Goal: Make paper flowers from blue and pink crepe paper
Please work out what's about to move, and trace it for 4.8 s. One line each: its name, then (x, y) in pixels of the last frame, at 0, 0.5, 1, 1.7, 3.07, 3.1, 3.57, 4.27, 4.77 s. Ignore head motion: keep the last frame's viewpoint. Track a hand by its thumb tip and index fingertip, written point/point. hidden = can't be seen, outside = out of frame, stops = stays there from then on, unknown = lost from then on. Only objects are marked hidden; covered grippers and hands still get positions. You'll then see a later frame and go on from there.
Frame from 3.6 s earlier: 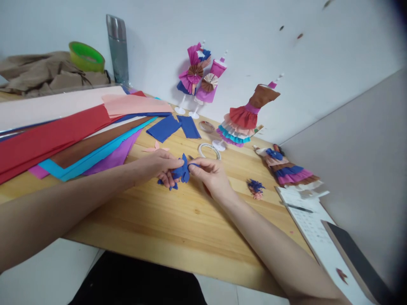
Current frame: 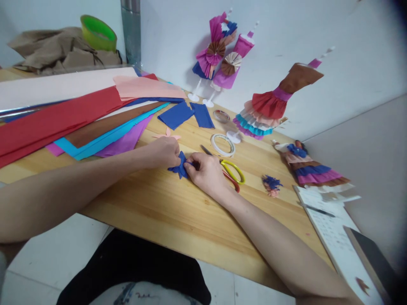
blue crepe paper flower cutout: (181, 165) (180, 164) (181, 165) (181, 163) (184, 165) (184, 165) (187, 160) (203, 137) (195, 150)
left hand: (173, 160)/(170, 163) (172, 157)/(169, 162) (179, 155)/(170, 159) (178, 157)/(178, 158) (177, 163)/(182, 162) (177, 163)/(182, 162) (178, 162)/(181, 161) (155, 132)/(156, 135) (161, 140)/(163, 144)
right hand: (187, 165)/(187, 170) (188, 165)/(187, 169) (188, 165)/(186, 168) (188, 166)/(186, 168) (192, 164)/(189, 168) (192, 164)/(190, 168) (196, 159)/(195, 162) (206, 152)/(203, 141) (205, 150)/(202, 149)

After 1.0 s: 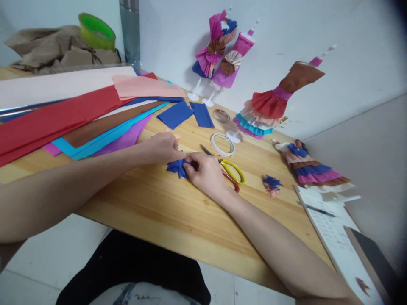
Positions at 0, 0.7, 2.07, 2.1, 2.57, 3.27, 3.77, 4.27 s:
blue crepe paper flower cutout: (180, 164) (180, 163) (183, 165) (183, 165) (186, 160) (203, 137) (195, 150) hidden
pink crepe paper flower cutout: (176, 136) (176, 136) (176, 136) (176, 136) (176, 136) (176, 136) (167, 139) (188, 144)
left hand: (178, 155)/(170, 159) (177, 157)/(177, 158) (176, 163)/(181, 162) (176, 163)/(181, 161) (177, 162)/(180, 160) (154, 132)/(155, 135) (161, 139)/(162, 144) (180, 144)/(177, 148)
right hand: (187, 165)/(185, 168) (187, 166)/(185, 167) (191, 164)/(189, 168) (191, 164)/(189, 168) (195, 158)/(195, 161) (206, 151)/(202, 141) (205, 150)/(202, 149) (195, 152)/(194, 138)

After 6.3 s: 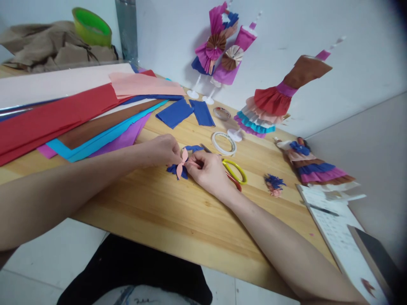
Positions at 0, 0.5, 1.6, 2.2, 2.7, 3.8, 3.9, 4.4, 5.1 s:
pink crepe paper flower cutout: (182, 162) (183, 162) (183, 163) (184, 162) (183, 163) (181, 151) (182, 149) (183, 156) (182, 156)
left hand: (178, 161)/(172, 167) (179, 162)/(172, 168) (179, 161)/(171, 165) (181, 161)/(171, 167) (180, 162)/(171, 168) (183, 156)/(173, 160) (184, 155)/(174, 157) (186, 161)/(177, 164) (185, 162)/(176, 165)
right hand: (190, 165)/(193, 172) (188, 164)/(193, 172) (190, 166)/(189, 171) (190, 165)/(193, 172) (189, 166)/(190, 173) (193, 163)/(189, 166) (193, 164)/(186, 164) (190, 167)/(183, 169) (190, 166)/(183, 168)

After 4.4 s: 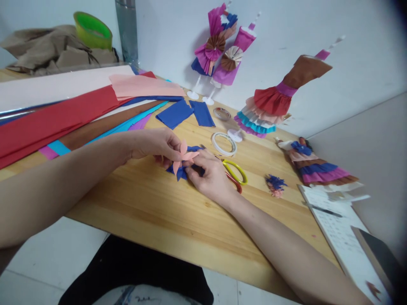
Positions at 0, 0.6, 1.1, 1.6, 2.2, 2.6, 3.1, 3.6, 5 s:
pink crepe paper flower cutout: (182, 157) (182, 157) (180, 153) (168, 145) (155, 135) stops
right hand: (190, 167)/(183, 170) (190, 167)/(183, 169) (192, 163)/(188, 167) (190, 160)/(181, 160) (188, 164)/(182, 164) (188, 166)/(183, 165) (190, 166)/(186, 167) stops

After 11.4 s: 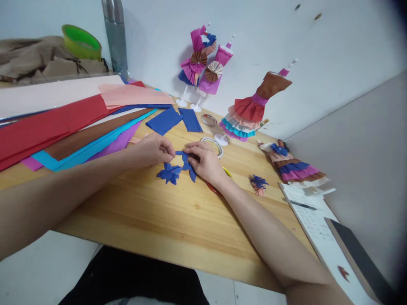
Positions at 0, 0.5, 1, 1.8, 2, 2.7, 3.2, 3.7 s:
blue crepe paper flower cutout: (184, 154) (189, 150) (185, 159) (184, 153) (179, 150) (177, 144) stops
blue crepe paper flower cutout: (191, 169) (191, 169) (191, 169) (191, 169) (191, 169) (190, 163) (211, 142) (216, 138)
left hand: (171, 159)/(171, 159) (180, 150)/(183, 146) (182, 159)/(178, 158) (184, 157)/(179, 157) (182, 150)/(175, 150) (178, 144)/(172, 146) (175, 142)/(169, 142) (178, 142)/(177, 143)
right hand: (189, 158)/(183, 154) (191, 147)/(194, 150) (187, 154)/(191, 156) (195, 157)/(196, 155) (201, 164)/(199, 165) (193, 167)/(186, 167) (206, 156)/(206, 152) (212, 147)/(212, 147)

